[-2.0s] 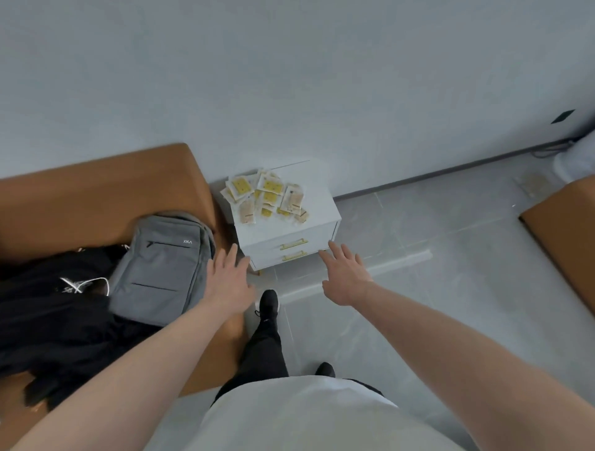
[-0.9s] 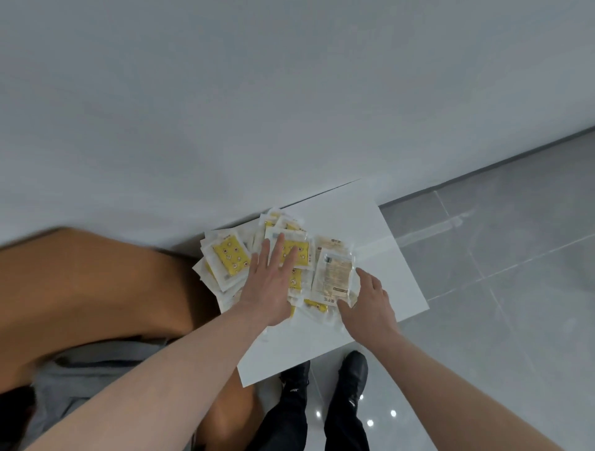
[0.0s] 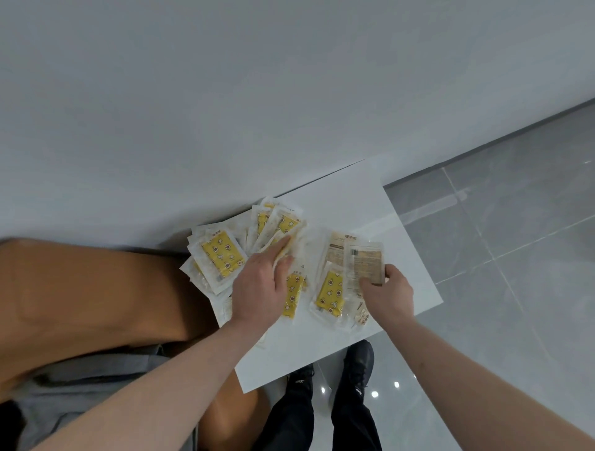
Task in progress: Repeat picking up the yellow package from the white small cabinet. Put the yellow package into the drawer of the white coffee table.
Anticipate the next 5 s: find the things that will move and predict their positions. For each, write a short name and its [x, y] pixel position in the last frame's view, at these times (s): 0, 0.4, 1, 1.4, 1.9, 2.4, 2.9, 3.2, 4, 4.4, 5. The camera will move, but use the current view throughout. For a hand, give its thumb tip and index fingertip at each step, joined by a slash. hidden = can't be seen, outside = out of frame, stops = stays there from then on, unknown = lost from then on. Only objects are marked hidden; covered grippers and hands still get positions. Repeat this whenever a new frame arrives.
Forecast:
bunch of yellow and beige packets: [286, 247] [271, 256] [268, 279] [255, 325] outside outside outside hidden hidden hidden hidden
pair of yellow and beige packets: [361, 269] [343, 268] [339, 296] [373, 348] outside outside hidden hidden hidden hidden hidden
left hand: [287, 255]/[283, 238] [260, 259]/[262, 251] [262, 282]/[255, 267] [243, 324]/[241, 304] outside/[275, 409] outside outside unknown
right hand: [367, 280]/[368, 272] [352, 285]/[364, 263] [343, 313]/[346, 295] [375, 369]/[375, 379] outside outside unknown

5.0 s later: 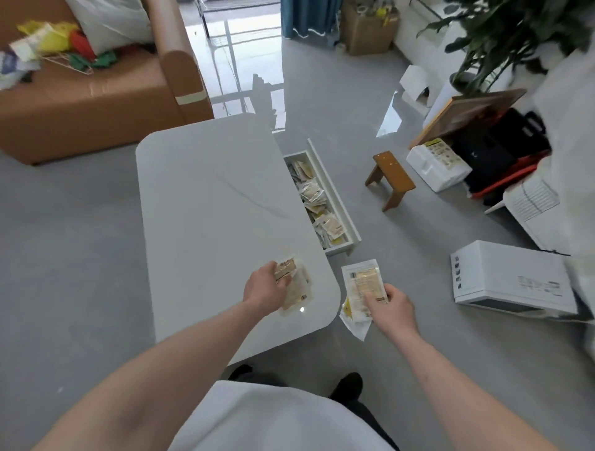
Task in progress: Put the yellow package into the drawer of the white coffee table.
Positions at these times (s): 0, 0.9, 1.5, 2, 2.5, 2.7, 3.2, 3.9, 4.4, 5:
bunch of yellow and beige packets: [294, 284] [349, 210] [343, 202] [332, 224] [329, 222] [329, 229] [326, 222] stops
pair of yellow and beige packets: [363, 292] [416, 196] [374, 180] [360, 196] [361, 203] [359, 202] [358, 205] [349, 193] [337, 210] [344, 206]
left hand: [285, 275]/[281, 279] [349, 198]/[346, 200] [341, 189]/[342, 189] [330, 207]/[326, 211] [320, 212]/[321, 210] [328, 213]/[324, 211] [317, 207]/[319, 208] [309, 179]/[298, 178] [335, 206]/[334, 205] [328, 210]/[326, 210]
right hand: [367, 294]/[368, 297] [427, 183]/[427, 182] [382, 161]/[381, 162] [362, 182]/[362, 182] [362, 190]/[361, 189] [360, 190]/[359, 186] [358, 192]/[357, 189] [349, 179]/[348, 177] [342, 192]/[339, 192] [346, 194]/[343, 191]

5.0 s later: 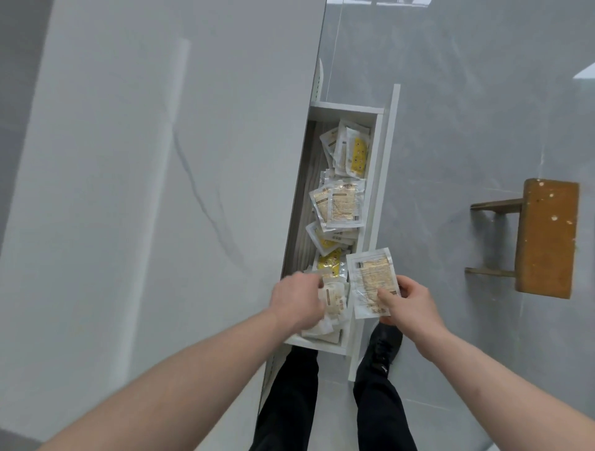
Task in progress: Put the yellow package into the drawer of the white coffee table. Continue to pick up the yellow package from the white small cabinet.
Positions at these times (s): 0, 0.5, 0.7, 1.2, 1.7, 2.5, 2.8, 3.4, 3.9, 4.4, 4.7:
pair of yellow and beige packets: [373, 282] [352, 230] [344, 204] [342, 200] [342, 200] [342, 200] [342, 200] hidden hidden hidden hidden
left hand: [319, 296]/[322, 287] [267, 252]/[260, 196] [266, 252]/[260, 197] [260, 267]/[268, 227] outside/[229, 418] outside outside outside outside outside outside
right hand: [380, 287]/[377, 279] [359, 238]/[358, 225] [351, 222]/[368, 207] [367, 329]/[361, 287] outside/[406, 402] outside outside outside outside outside outside

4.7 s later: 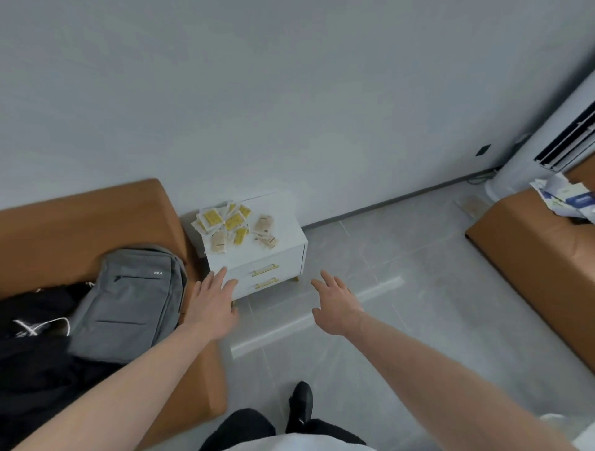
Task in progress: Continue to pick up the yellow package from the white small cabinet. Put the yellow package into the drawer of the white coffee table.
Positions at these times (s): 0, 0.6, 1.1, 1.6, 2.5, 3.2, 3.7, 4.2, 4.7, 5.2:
bunch of yellow patterned packets: [211, 219] [211, 219] [211, 219] [211, 219] [210, 215] [219, 221] [227, 204] [231, 191] [248, 189] [301, 232]
bunch of beige-backed packets: [264, 228] [264, 228] [264, 228] [264, 225] [267, 236] [269, 230] [270, 212] [279, 198] [285, 215] [317, 280]
left hand: [235, 305]/[234, 278] [211, 230]/[208, 215] [210, 214]/[203, 211] [217, 224]/[196, 223] [208, 218]/[209, 215] [217, 223]/[217, 222] [218, 209]/[220, 210] [219, 192]/[220, 197] [241, 186]/[234, 185] [295, 224]/[288, 225]
right hand: [317, 308]/[314, 277] [276, 228]/[278, 212] [264, 220]/[273, 214] [257, 226]/[276, 227] [273, 233]/[274, 230] [270, 232]/[270, 230] [275, 212]/[274, 212] [284, 200]/[281, 202] [286, 219]/[283, 212] [311, 289]/[312, 281]

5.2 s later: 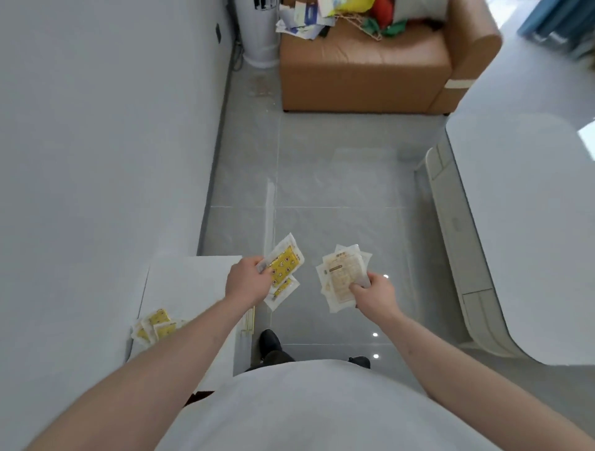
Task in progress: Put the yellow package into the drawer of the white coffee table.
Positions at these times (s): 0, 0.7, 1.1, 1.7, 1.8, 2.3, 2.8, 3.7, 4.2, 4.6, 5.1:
bunch of yellow patterned packets: [282, 269] [441, 265] [534, 258] outside outside outside outside outside outside outside outside
bunch of beige-backed packets: [343, 276] [552, 307] outside outside outside outside outside outside outside outside outside
left hand: [268, 270]/[268, 280] [430, 261]/[435, 267] [527, 249]/[530, 256] outside outside outside outside outside outside outside outside
right hand: [357, 289]/[349, 284] [535, 320]/[531, 318] outside outside outside outside outside outside outside outside outside

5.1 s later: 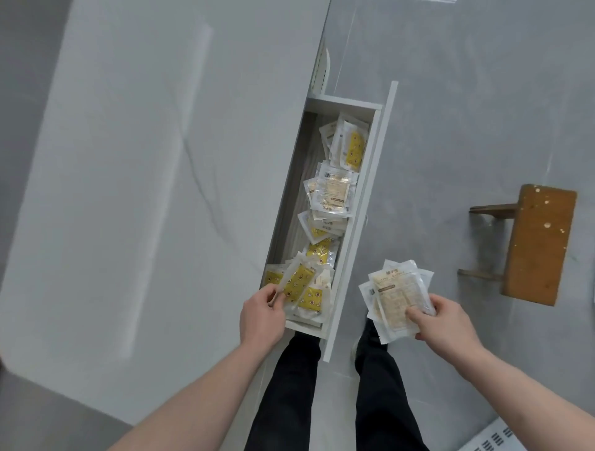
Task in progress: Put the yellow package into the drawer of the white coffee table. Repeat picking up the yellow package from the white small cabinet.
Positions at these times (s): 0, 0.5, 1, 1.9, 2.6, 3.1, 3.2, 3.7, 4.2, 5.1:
bunch of yellow patterned packets: [301, 285] [307, 300] stops
bunch of beige-backed packets: [397, 299] [380, 283] [359, 266] [393, 251] [363, 220] [371, 220] [361, 215] [330, 200] stops
left hand: [281, 294]/[287, 302] [297, 315]/[284, 294] [337, 251]/[342, 253] [324, 191]/[329, 177] [331, 207]/[331, 199] [314, 203]/[314, 189] [307, 202]/[312, 188] [251, 218]/[270, 206] [143, 405]/[172, 340] outside
right hand: [410, 309]/[404, 308] [392, 290]/[387, 283] [370, 272]/[362, 265] [401, 256]/[396, 246] [383, 223]/[374, 214] [373, 220]/[370, 212] [364, 212]/[361, 202] [349, 261]/[363, 231] [322, 441]/[332, 341] outside

